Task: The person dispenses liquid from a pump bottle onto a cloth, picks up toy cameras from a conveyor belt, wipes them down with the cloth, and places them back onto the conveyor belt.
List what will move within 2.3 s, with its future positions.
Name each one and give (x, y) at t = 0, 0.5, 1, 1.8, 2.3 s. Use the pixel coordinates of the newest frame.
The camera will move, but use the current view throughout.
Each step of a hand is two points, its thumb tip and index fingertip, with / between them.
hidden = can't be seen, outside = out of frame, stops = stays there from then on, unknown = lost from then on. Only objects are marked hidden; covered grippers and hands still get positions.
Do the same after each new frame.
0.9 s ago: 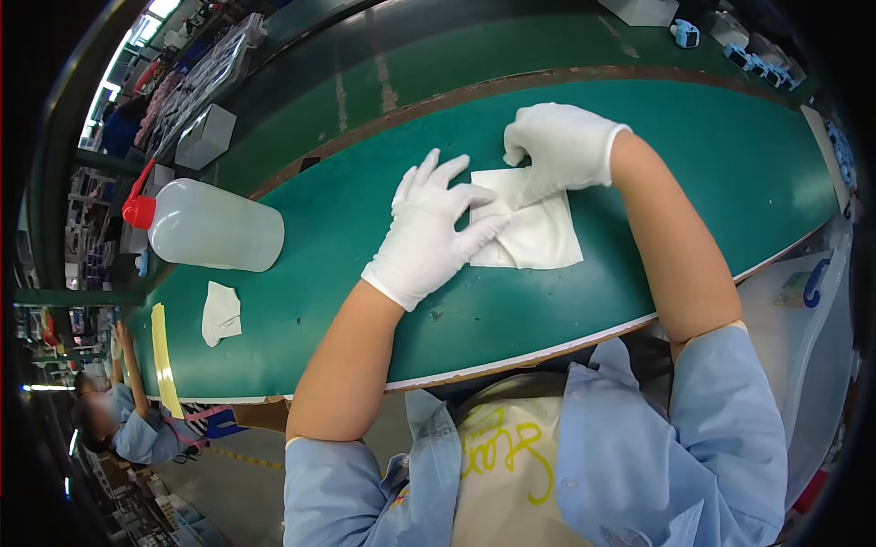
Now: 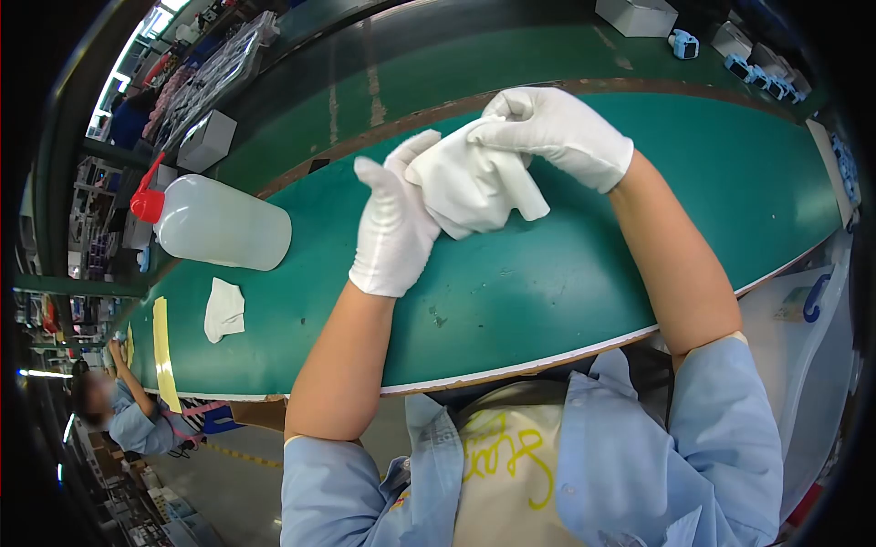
white wiping cloth: (472, 181) (454, 179) (451, 178) (475, 149) (511, 105)
translucent bottle with red pump: (215, 223) (215, 223) (215, 223) (263, 179) (416, 132)
left hand: (393, 141)/(441, 141) (403, 154)/(428, 133) (393, 150)/(394, 144) (181, 227)/(223, 171) (484, 201)/(373, 114)
right hand: (478, 135)/(495, 142) (487, 99)/(476, 118) (466, 128)/(444, 158) (490, 100)/(470, 132) (493, 83)/(448, 59)

